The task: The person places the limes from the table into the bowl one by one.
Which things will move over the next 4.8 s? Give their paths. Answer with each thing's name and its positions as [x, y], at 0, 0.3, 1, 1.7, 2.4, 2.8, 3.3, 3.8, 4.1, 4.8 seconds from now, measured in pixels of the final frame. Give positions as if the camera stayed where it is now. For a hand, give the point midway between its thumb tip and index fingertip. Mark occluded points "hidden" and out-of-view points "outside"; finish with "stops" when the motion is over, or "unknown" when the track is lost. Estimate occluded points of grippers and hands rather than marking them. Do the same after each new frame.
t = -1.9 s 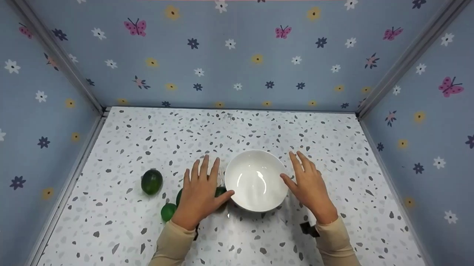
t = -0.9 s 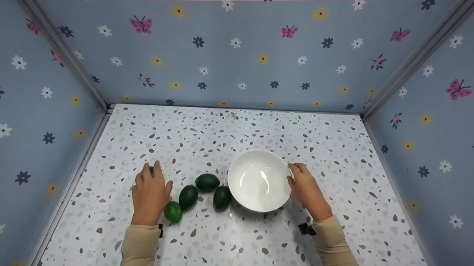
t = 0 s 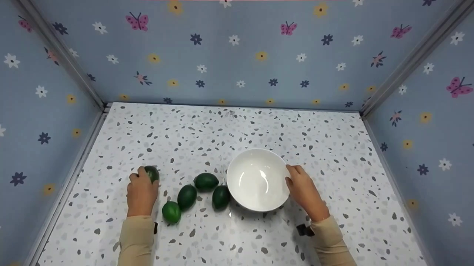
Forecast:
large glossy green lime: [150, 177] [151, 174] [193, 164] [241, 172] [254, 182] [253, 181] [253, 186] stops
left hand: [144, 170] [146, 168] [189, 159] [237, 166] [251, 177] [250, 176] [237, 171] [201, 176] [182, 184] [169, 204]

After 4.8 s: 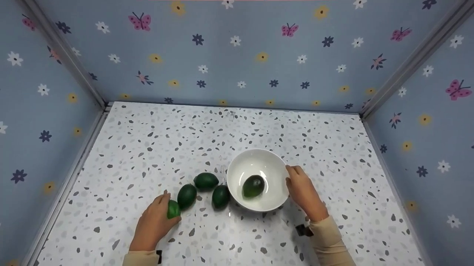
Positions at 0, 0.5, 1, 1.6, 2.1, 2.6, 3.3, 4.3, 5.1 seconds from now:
small bright green lime: [171, 210] [171, 209] [180, 200] [223, 182] [245, 182] [246, 186] [255, 175] stops
left hand: [169, 203] [170, 203] [179, 193] [222, 176] [242, 179] [240, 185] [239, 184] [188, 184] [182, 190]

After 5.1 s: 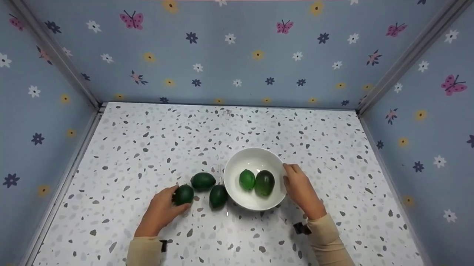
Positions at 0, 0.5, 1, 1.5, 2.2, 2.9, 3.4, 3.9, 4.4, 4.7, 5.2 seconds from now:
dark green lime: [183, 195] [183, 193] [205, 182] [236, 180] [250, 185] stops
left hand: [179, 191] [181, 190] [202, 180] [234, 178] [240, 186] [214, 173] [199, 174] [199, 181] [198, 179] [197, 174] [198, 172]

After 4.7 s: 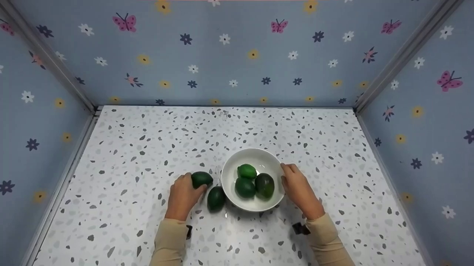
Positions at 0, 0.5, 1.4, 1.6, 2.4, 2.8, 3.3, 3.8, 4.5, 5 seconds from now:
dark green lime: [201, 180] [201, 179] [208, 173] [215, 174] [242, 192] [243, 196] stops
dark green lime: [216, 199] [216, 199] [216, 199] [216, 199] [216, 199] [216, 199] [216, 199] [216, 197] [215, 196] [212, 182]
left hand: [194, 177] [195, 174] [202, 170] [210, 171] [237, 189] [232, 185] [211, 183] [215, 191] [211, 192] [209, 177]

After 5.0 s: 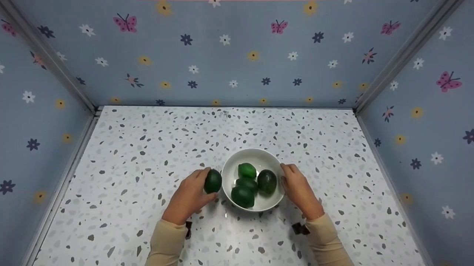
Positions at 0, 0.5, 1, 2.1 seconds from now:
dark green lime: [213, 182] [227, 173] [232, 176] [234, 178]
left hand: [209, 177] [224, 169] [229, 171] [197, 190]

